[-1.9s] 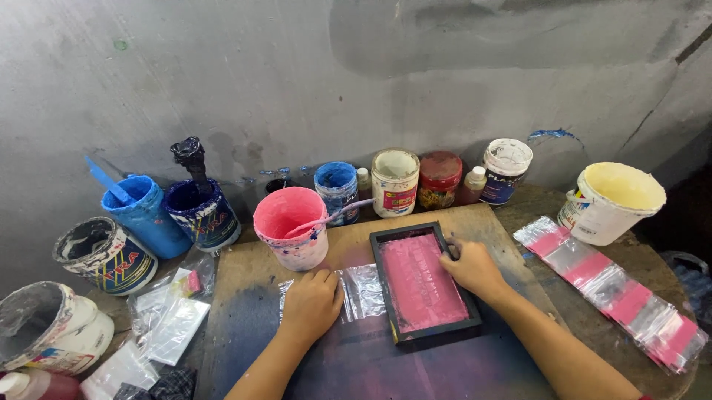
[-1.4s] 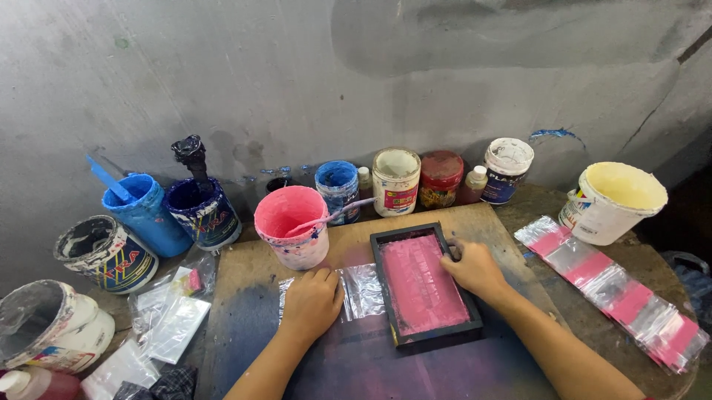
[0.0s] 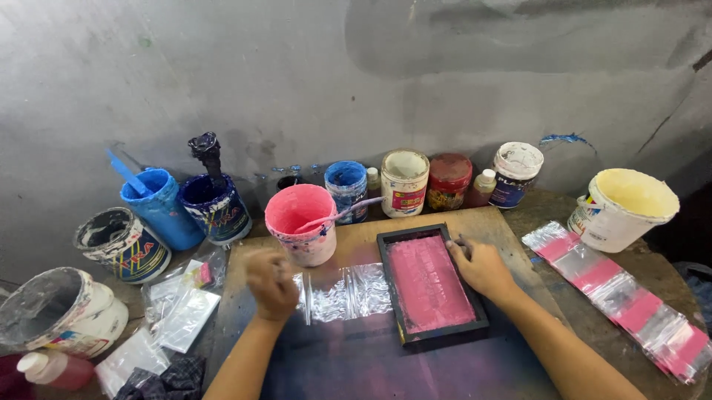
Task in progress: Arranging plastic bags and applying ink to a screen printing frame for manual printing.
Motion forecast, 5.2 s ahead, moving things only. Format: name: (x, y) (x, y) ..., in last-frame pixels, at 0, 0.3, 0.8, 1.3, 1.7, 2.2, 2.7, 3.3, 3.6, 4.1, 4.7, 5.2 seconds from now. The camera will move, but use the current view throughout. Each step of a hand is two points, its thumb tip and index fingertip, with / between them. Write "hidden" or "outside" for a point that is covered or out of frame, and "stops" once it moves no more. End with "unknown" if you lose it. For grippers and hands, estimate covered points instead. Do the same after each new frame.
pink ink bucket: (303, 224) (303, 224) (307, 225) (325, 247) (333, 255) (335, 256) stops
long stirring stick: (340, 214) (340, 214) (340, 214) (370, 284) (394, 272) (392, 273) (390, 278) (390, 291) (389, 286) (390, 291) (397, 280) (402, 276)
left hand: (283, 262)/(285, 260) (315, 272)/(264, 235) (324, 263)/(289, 218) (325, 271)/(299, 228) (324, 273)/(301, 230) (324, 271)/(303, 230) (325, 274)/(305, 232) (323, 271)/(304, 231) (324, 272)/(306, 231) (325, 273)/(306, 232) (325, 274)/(308, 233) (321, 270)/(307, 234)
right hand: (452, 243)/(455, 244) (454, 244)/(456, 234) (434, 271)/(425, 251) (414, 317)/(400, 304) (437, 299)/(421, 287) (440, 304)/(426, 291) (435, 307)/(421, 295) (445, 310)/(429, 303) (444, 309)/(429, 304) (446, 310)/(430, 306) (454, 302)/(436, 298) (457, 300)/(439, 296)

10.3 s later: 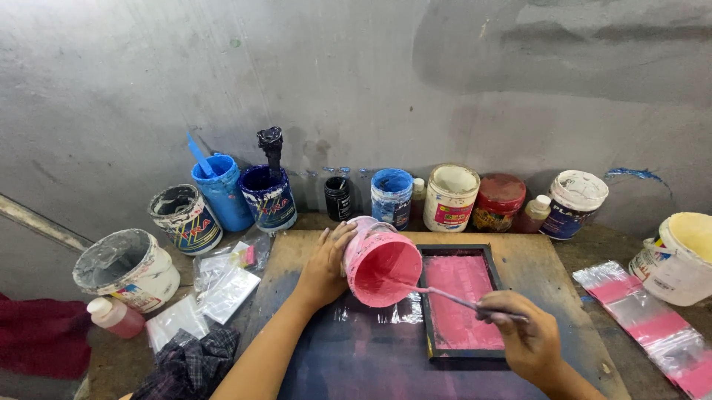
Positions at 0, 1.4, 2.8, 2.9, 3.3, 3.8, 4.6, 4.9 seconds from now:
pink ink bucket: (380, 263) (383, 259) (377, 240) (375, 238) stops
long stirring stick: (447, 294) (451, 277) (567, 246) (568, 249) (567, 263) stops
left hand: (361, 273)/(355, 234) (366, 270)/(356, 232) (366, 268)/(347, 225) (366, 267)/(344, 225) stops
right hand: (498, 312)/(481, 309) (503, 287)/(489, 283) (673, 249)/(677, 247) (675, 249)/(676, 251) (664, 248)/(665, 250) (658, 248)/(655, 248) (648, 248)/(642, 249) (657, 248)/(652, 248)

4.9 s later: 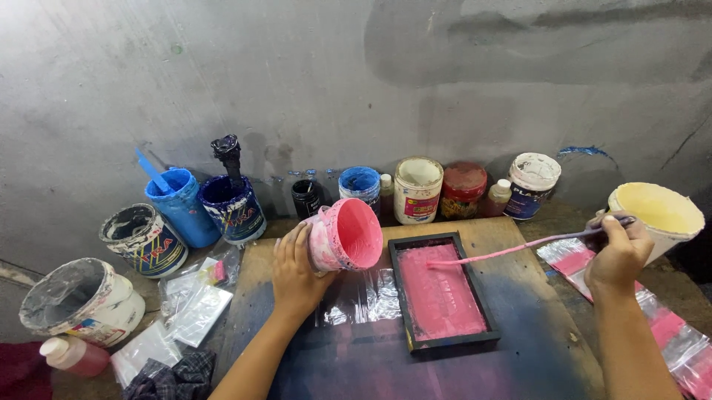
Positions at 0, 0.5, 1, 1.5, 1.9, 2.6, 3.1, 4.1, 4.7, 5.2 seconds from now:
pink ink bucket: (345, 236) (349, 238) (360, 244) (355, 239) (299, 220) (290, 222) stops
long stirring stick: (530, 244) (537, 242) (528, 235) (429, 257) (338, 189) stops
small yellow squeegee: (216, 272) (216, 272) (216, 272) (216, 272) (216, 272) (216, 272) (216, 272) (198, 276) (199, 244) (237, 262)
crumpled clear plastic bag: hidden hidden hidden hidden hidden (179, 294) (156, 328) (138, 354) (151, 356) (120, 386)
left hand: (341, 266)/(309, 227) (342, 268)/(315, 229) (350, 272)/(325, 231) (353, 271)/(318, 228) (317, 256)/(271, 225) (241, 269)/(224, 251) (180, 299)/(188, 294) (161, 307)/(167, 308) (186, 312)/(184, 309) (144, 284)/(148, 273)
right hand: (608, 219)/(604, 219) (627, 223)/(640, 222) (623, 223)/(619, 225) (477, 258)/(468, 247) (450, 280)/(441, 260) (375, 317)/(359, 316) (229, 268)/(228, 270) (203, 280)/(193, 277) (201, 258)/(197, 246) (229, 272)/(230, 264)

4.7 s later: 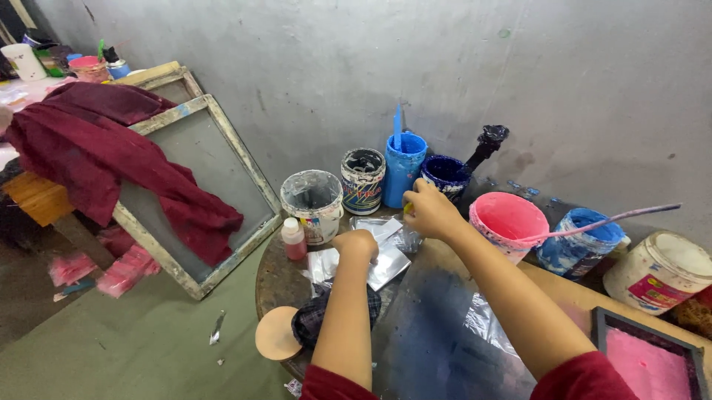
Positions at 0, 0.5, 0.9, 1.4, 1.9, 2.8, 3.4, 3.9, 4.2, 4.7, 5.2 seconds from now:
small yellow squeegee: (408, 207) (462, 244) (645, 316) (708, 368) (664, 359) (650, 368) (642, 384) outside outside (635, 369) outside
crumpled clear plastic bag: (332, 272) (324, 283) (304, 288) (340, 303) (373, 316) stops
left hand: (369, 255)/(364, 251) (367, 217)/(369, 209) (383, 240)/(369, 230) (511, 287)/(500, 280) (627, 377)/(619, 342) outside/(613, 348) outside/(617, 347) outside/(614, 347) outside/(614, 347) outside/(611, 347) outside/(611, 347)
right hand: (406, 219)/(407, 208) (456, 249)/(460, 243) (654, 322)/(654, 313) outside (680, 376)/(674, 364) (670, 379)/(658, 365) (663, 393)/(638, 377) outside outside (666, 387)/(633, 362) outside

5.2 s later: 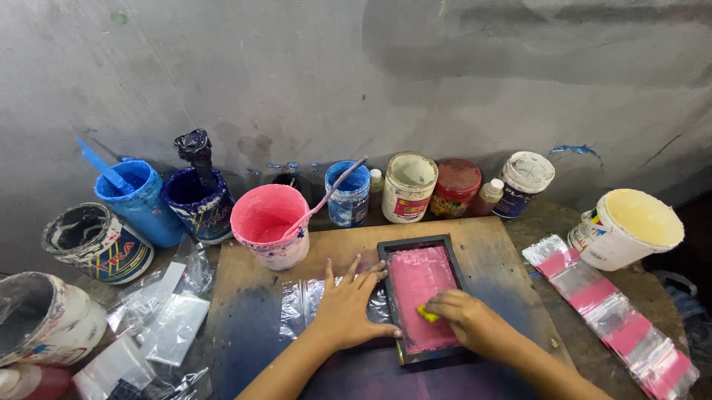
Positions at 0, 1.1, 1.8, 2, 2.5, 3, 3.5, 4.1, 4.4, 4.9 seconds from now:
small yellow squeegee: (427, 313) (431, 305) (434, 255) (434, 258) (444, 326) (420, 262) (433, 323) (400, 256) (405, 277) (423, 324)
right hand: (444, 313)/(422, 312) (450, 306)/(427, 303) (444, 257)/(432, 255) (440, 258)/(428, 257) (457, 329)/(440, 321) (436, 267)/(415, 261) (445, 329)/(428, 320) (414, 260)/(399, 253) (421, 279)/(401, 273) (436, 327)/(416, 320)

